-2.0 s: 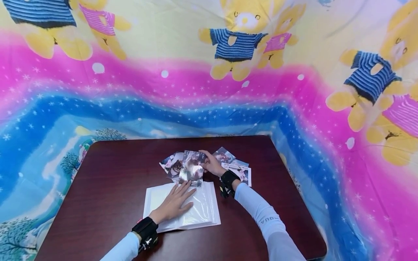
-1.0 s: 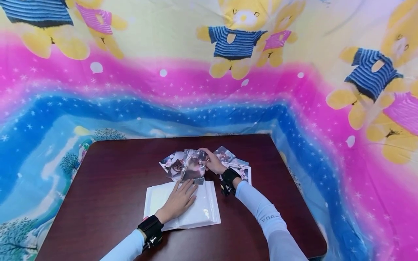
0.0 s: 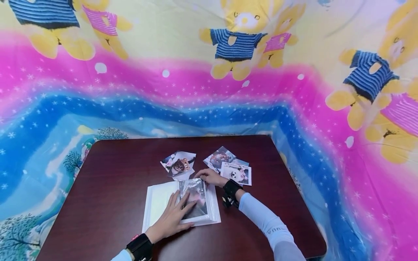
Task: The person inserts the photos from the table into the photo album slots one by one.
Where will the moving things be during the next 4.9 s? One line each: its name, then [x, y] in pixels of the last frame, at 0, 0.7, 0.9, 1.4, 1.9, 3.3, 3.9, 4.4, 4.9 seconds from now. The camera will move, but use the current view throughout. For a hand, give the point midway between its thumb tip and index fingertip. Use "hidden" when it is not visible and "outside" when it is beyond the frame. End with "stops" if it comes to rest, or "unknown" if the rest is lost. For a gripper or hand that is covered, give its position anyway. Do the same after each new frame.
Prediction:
tabby cat photo: [181, 166] [181, 166] [181, 166] [181, 166] [181, 166] [183, 163] [190, 165] [189, 190] [193, 184]
left hand: [195, 213] [175, 181] [163, 183] [158, 192] [168, 179] [171, 166] [176, 173] [178, 186] [180, 187]
right hand: [197, 178] [182, 189] [176, 202] [200, 191] [200, 191] [200, 191] [199, 169] [199, 190] [202, 172]

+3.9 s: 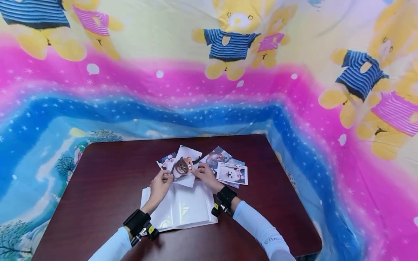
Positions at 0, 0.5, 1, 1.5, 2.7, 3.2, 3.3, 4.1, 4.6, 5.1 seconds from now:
tabby cat photo: [185, 166] [185, 191] [189, 185] [191, 160] [189, 168] [190, 166] [191, 165] [191, 168] [191, 167] [189, 177]
left hand: [171, 175] [174, 188] [176, 189] [189, 198] stops
right hand: [195, 169] [195, 190] [197, 172] [202, 153] [195, 155] [197, 153] [199, 153] [201, 157] [199, 156] [192, 161]

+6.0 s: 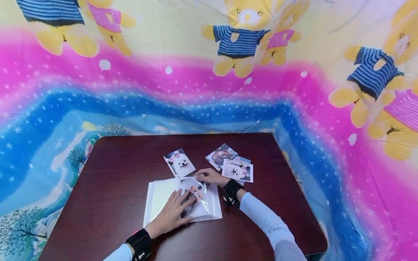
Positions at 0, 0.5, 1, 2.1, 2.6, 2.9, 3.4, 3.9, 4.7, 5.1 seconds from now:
white puppy photo: [180, 163] [180, 163] [180, 163] [180, 163] [179, 162] [180, 162] [179, 163] [178, 159] [187, 172] [191, 179]
left hand: [194, 209] [165, 172] [166, 188] [171, 164] [170, 162] [171, 162] [166, 163] [166, 153] [174, 164] [180, 174]
right hand: [196, 177] [179, 190] [201, 193] [202, 194] [202, 194] [202, 194] [202, 194] [201, 192] [193, 176] [199, 179]

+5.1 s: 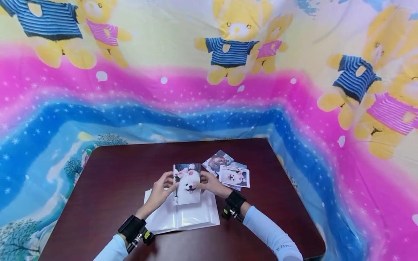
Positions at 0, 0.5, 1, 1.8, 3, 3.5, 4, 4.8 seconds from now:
white puppy photo: [187, 183] [196, 167] [192, 163] [193, 167] [193, 169] [195, 168] [193, 175] [192, 192]
left hand: [177, 180] [183, 190] [192, 198] [192, 198] [191, 197] [191, 197] [192, 197] [187, 216]
right hand: [196, 184] [207, 166] [202, 161] [202, 164] [200, 159] [203, 162] [197, 163] [191, 175]

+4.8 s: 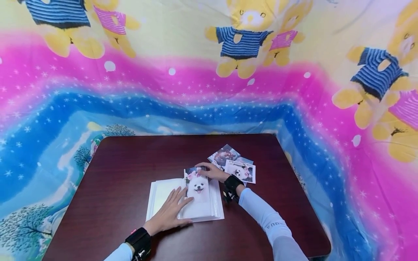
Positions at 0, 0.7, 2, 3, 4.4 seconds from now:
white puppy photo: [197, 186] [198, 195] hidden hidden hidden
white-bordered puppy photo: [240, 172] [240, 172] [240, 172] [240, 171] [228, 166]
left hand: [193, 210] [192, 203] [170, 189] [198, 203] [196, 198]
right hand: [197, 170] [198, 172] [203, 194] [254, 177] [236, 161]

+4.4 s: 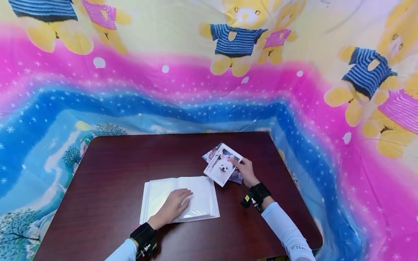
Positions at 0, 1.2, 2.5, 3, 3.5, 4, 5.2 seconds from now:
white-bordered puppy photo: [223, 165] [193, 167] [193, 162] [193, 162] [193, 164] [193, 163] [192, 190]
left hand: [191, 197] [180, 176] [192, 193] stops
right hand: [231, 159] [200, 170] [201, 161] [201, 160] [200, 152] [198, 151] [194, 171]

